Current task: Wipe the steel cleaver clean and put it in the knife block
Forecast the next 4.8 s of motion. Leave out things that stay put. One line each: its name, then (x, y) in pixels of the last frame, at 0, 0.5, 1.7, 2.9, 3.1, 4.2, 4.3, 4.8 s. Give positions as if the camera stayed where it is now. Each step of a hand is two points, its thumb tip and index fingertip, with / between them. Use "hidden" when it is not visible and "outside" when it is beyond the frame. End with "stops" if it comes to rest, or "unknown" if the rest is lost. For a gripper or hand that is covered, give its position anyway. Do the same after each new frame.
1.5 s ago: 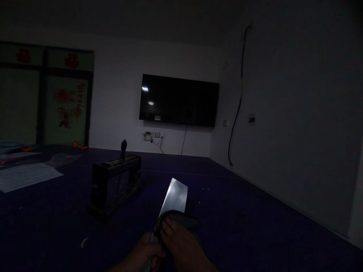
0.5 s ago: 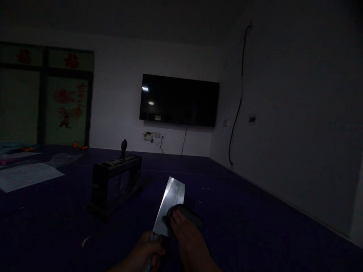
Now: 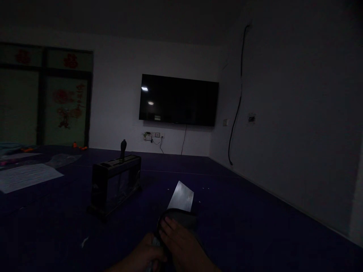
steel cleaver: (176, 207) (171, 205) (171, 214) (172, 218) (170, 217) (175, 228) (175, 227) (173, 221)
dark gray and yellow cloth: (178, 221) (179, 218) (186, 213) (189, 213) (190, 215) (191, 212) (191, 212) (194, 216)
left hand: (168, 257)/(162, 253) (168, 246)/(163, 253) (164, 259)/(159, 253) (161, 260)/(159, 256) (158, 255)/(159, 252) (162, 271)/(159, 257) (161, 269)/(158, 255) (161, 263)/(157, 257)
right hand: (168, 246)/(157, 233) (177, 239)/(163, 224) (185, 229)/(172, 212) (185, 227)/(176, 210) (187, 225)/(178, 208) (184, 223)/(178, 207) (185, 222)/(179, 206) (188, 220)/(186, 203)

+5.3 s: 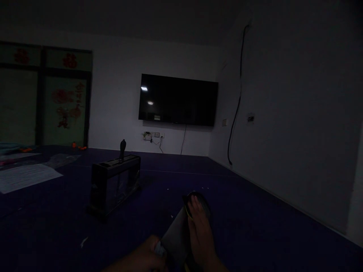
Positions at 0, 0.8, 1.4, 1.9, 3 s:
steel cleaver: (178, 231) (179, 232) (179, 232) (169, 214) (170, 210)
dark gray and yellow cloth: (198, 210) (201, 210) (200, 209) (195, 213) (188, 234)
right hand: (190, 219)/(188, 201) (193, 214)/(193, 198) (192, 216)/(190, 199) (187, 221)/(182, 204) (181, 212)/(176, 214)

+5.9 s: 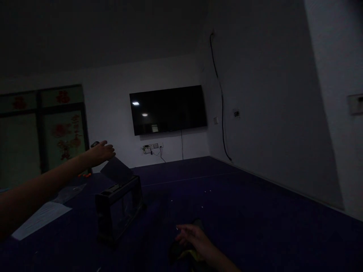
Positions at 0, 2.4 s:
steel cleaver: (115, 169) (135, 188)
left hand: (109, 155)/(113, 157) (123, 150)/(116, 148)

